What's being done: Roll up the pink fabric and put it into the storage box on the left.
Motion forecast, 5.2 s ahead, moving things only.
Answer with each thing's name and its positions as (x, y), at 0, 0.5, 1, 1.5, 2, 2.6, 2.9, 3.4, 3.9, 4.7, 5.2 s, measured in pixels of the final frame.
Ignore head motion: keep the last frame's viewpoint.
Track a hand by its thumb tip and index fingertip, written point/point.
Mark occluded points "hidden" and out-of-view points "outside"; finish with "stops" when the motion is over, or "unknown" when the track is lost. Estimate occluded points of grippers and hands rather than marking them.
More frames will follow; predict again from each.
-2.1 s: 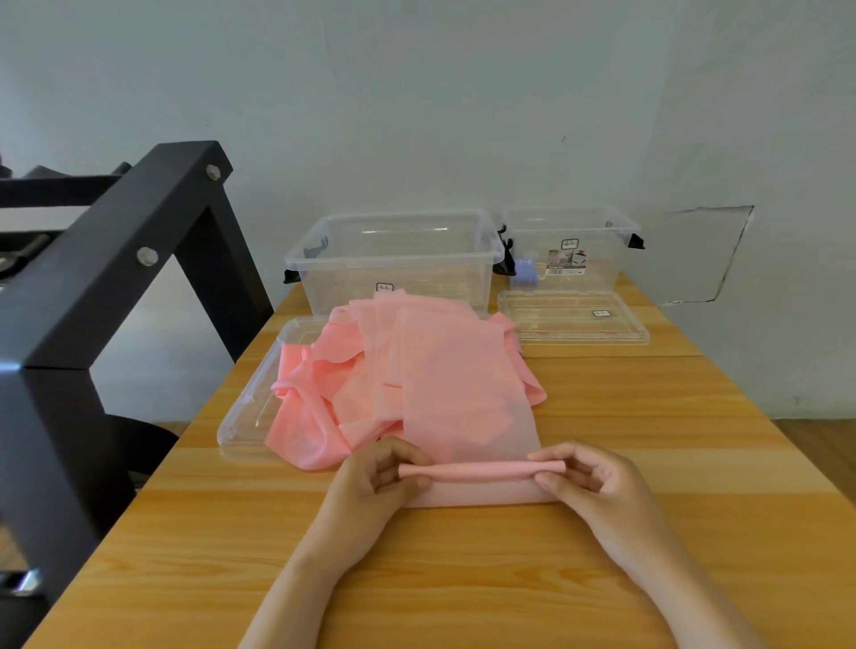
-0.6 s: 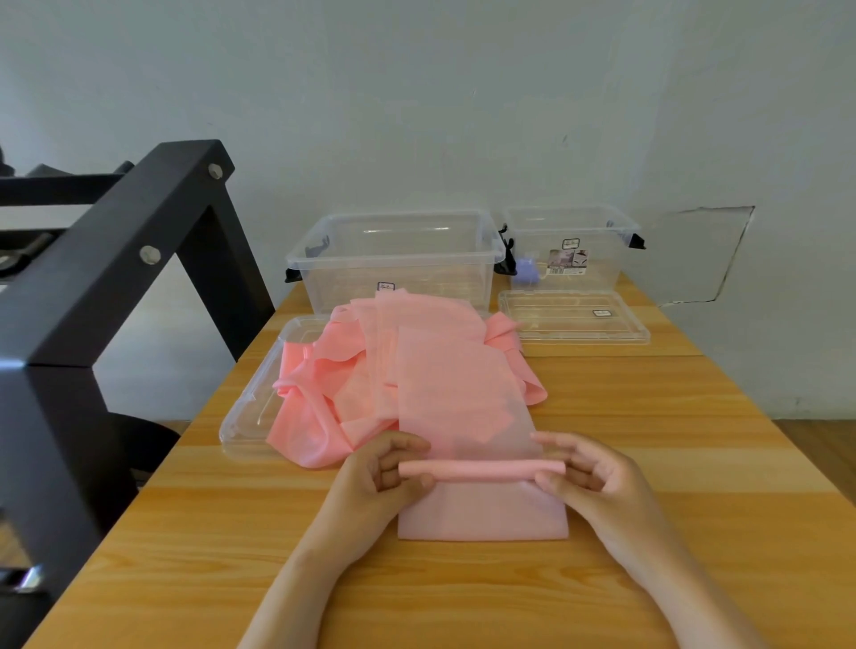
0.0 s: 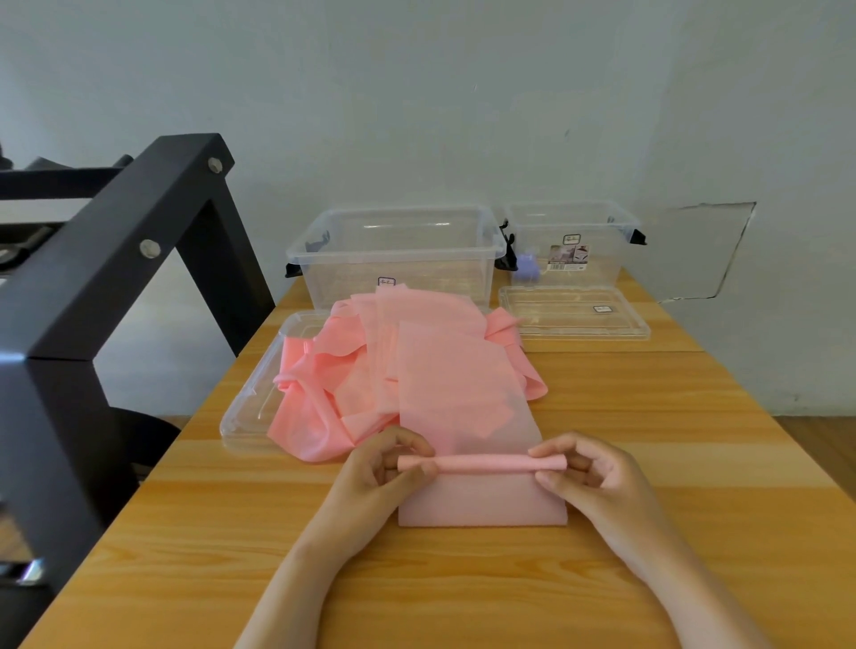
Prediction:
left hand: (432, 461)/(429, 455) (430, 463)/(436, 449) (430, 477)/(436, 446) (435, 458)/(441, 455) (426, 455)/(435, 448) (428, 465)/(431, 446) (427, 465)/(431, 450) (428, 475)/(430, 451) (424, 457)/(430, 438) (428, 455)/(433, 448) (429, 472)/(425, 453)
right hand: (534, 476)/(529, 464) (537, 456)/(527, 450) (533, 477)/(525, 445) (532, 470)/(528, 463) (537, 456)/(525, 444) (533, 459)/(529, 451) (537, 467)/(529, 454) (535, 475)/(526, 453) (529, 461)/(530, 453) (531, 464)/(527, 452) (529, 478)/(525, 461)

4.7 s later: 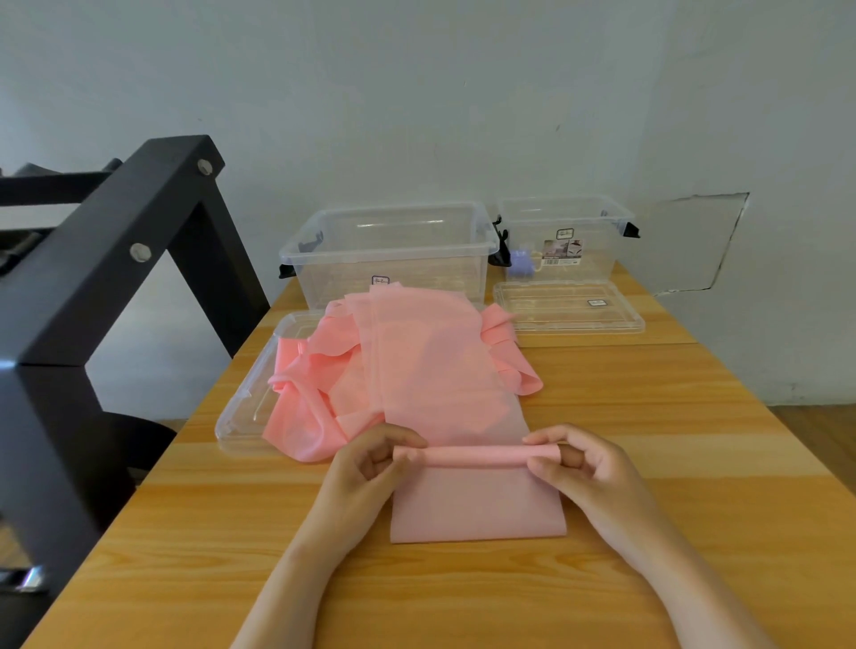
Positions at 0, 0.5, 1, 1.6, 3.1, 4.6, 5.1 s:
pink fabric strip: (476, 455) (475, 458) (480, 465) (482, 473) (468, 454) (477, 466) (479, 470)
left hand: (422, 453)/(428, 446) (425, 470)/(419, 450) (431, 478)/(420, 455) (430, 468)/(429, 451) (419, 460)/(414, 446) (431, 464)/(428, 447) (433, 479)/(430, 455)
right hand: (526, 459)/(522, 447) (524, 473)/(519, 457) (527, 470)/(526, 458) (527, 482)/(526, 467) (527, 465)/(519, 449) (530, 472)/(516, 469) (516, 477)/(518, 462)

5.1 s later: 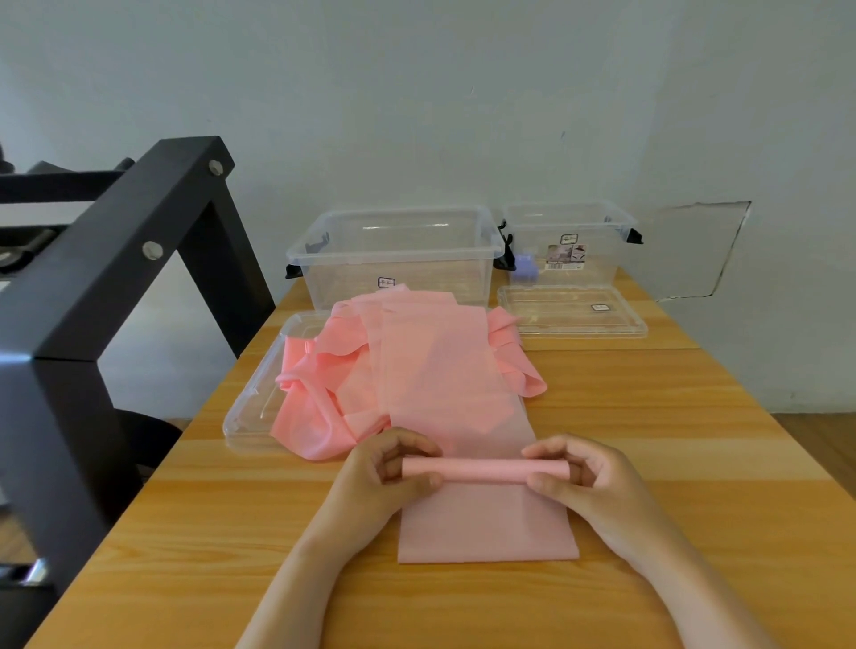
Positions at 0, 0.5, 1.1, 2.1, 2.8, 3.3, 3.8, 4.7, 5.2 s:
left hand: (440, 478)/(437, 454) (437, 478)/(436, 459) (438, 474)/(435, 448) (430, 478)/(429, 458) (433, 472)/(430, 449) (444, 478)/(437, 458) (438, 456)/(435, 443) (442, 469)/(437, 450) (436, 478)/(427, 452)
right hand: (521, 477)/(524, 461) (522, 474)/(523, 460) (527, 480)/(526, 463) (519, 478)/(516, 465) (520, 479)/(520, 465) (521, 483)/(523, 454) (526, 463)/(530, 458) (520, 485)/(520, 468) (510, 474)/(510, 472)

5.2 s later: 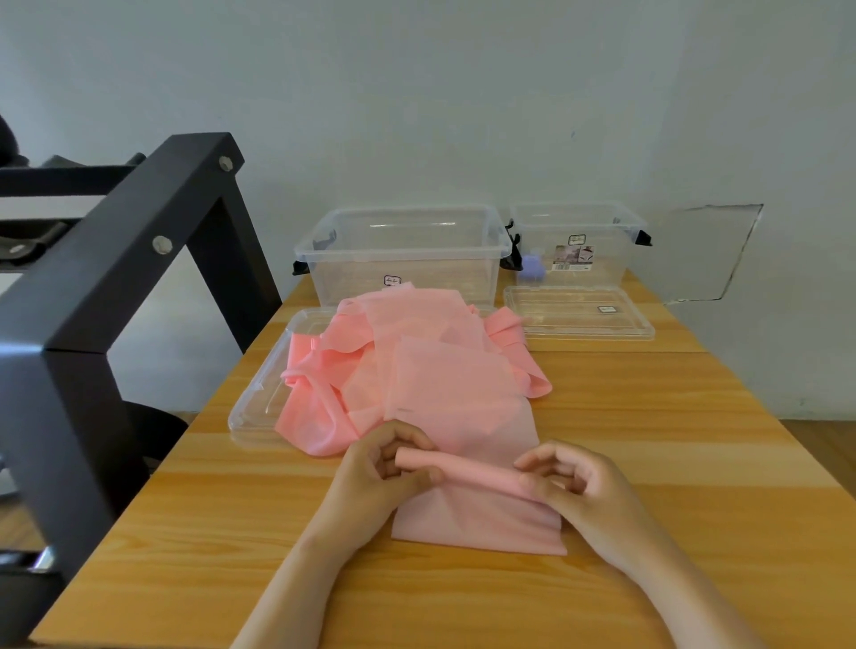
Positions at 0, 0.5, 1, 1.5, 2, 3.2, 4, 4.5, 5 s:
pink fabric strip: (477, 474) (481, 468) (487, 461) (484, 462) (476, 470) (478, 460) (483, 469) (485, 468) (475, 418)
left hand: (439, 476)/(430, 450) (440, 476)/(431, 452) (447, 468)/(446, 455) (439, 463)/(443, 440) (438, 475)/(433, 454) (437, 467)/(434, 442) (439, 459)/(438, 435) (445, 476)/(437, 444) (437, 411)/(428, 404)
right hand: (513, 474)/(514, 473) (514, 484)/(517, 456) (527, 482)/(529, 463) (522, 473)/(524, 455) (513, 467)/(519, 453) (513, 474)/(519, 450) (517, 487)/(523, 469) (518, 481)/(525, 459) (527, 435)/(533, 408)

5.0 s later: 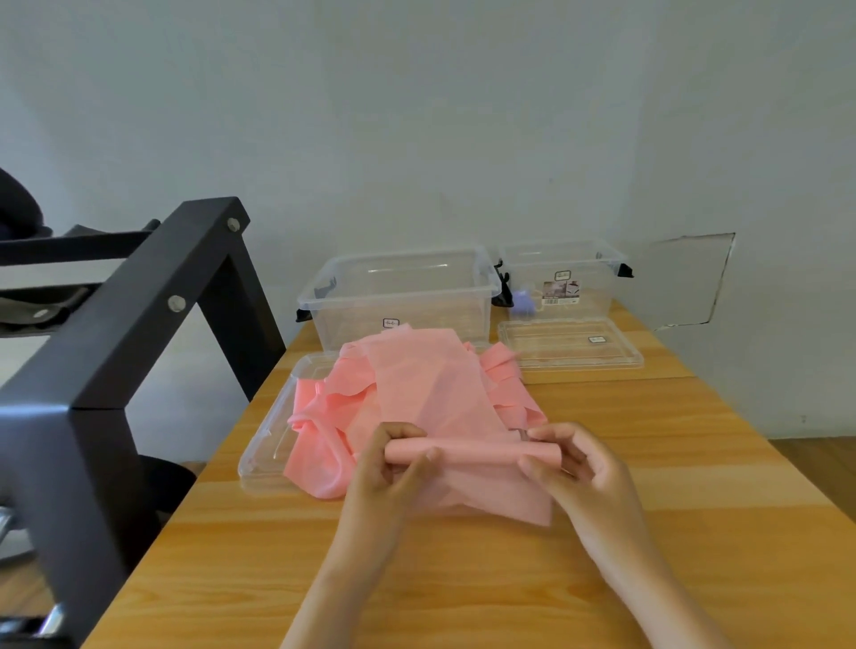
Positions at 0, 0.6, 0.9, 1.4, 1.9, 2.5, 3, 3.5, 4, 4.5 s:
pink fabric strip: (473, 452) (492, 407) (497, 423) (501, 406) (474, 419) (482, 439) (479, 442) (482, 440) (481, 452) (480, 447)
left hand: (437, 448)/(429, 441) (446, 432)/(432, 396) (460, 434)/(434, 423) (462, 420)/(448, 405) (431, 416)/(431, 422) (451, 448)/(446, 451) (440, 427)/(428, 473) (454, 452)/(452, 452) (454, 457)/(449, 441) (458, 457)/(445, 441)
right hand: (522, 466)/(527, 440) (571, 415)/(578, 375) (573, 436)/(599, 384) (592, 410)/(600, 381) (520, 431)/(539, 399) (522, 450)/(533, 421) (531, 448)/(532, 422) (530, 444)/(537, 421) (512, 449)/(520, 431) (520, 453)/(512, 434)

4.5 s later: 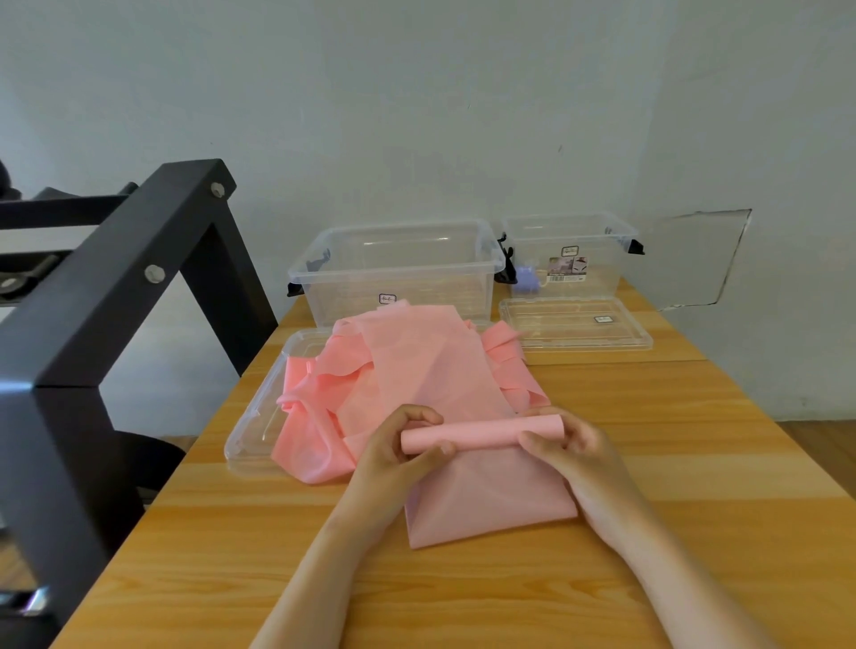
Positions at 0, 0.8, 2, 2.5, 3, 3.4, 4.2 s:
left hand: (458, 444)/(444, 426) (445, 442)/(441, 419) (463, 455)/(450, 425) (446, 436)/(443, 444) (448, 450)/(438, 424) (450, 442)/(439, 428) (457, 446)/(447, 429)
right hand: (524, 441)/(515, 420) (523, 443)/(521, 424) (522, 435)/(518, 421) (519, 447)/(513, 428) (515, 449)/(514, 425) (509, 454)/(519, 426) (524, 453)/(519, 430)

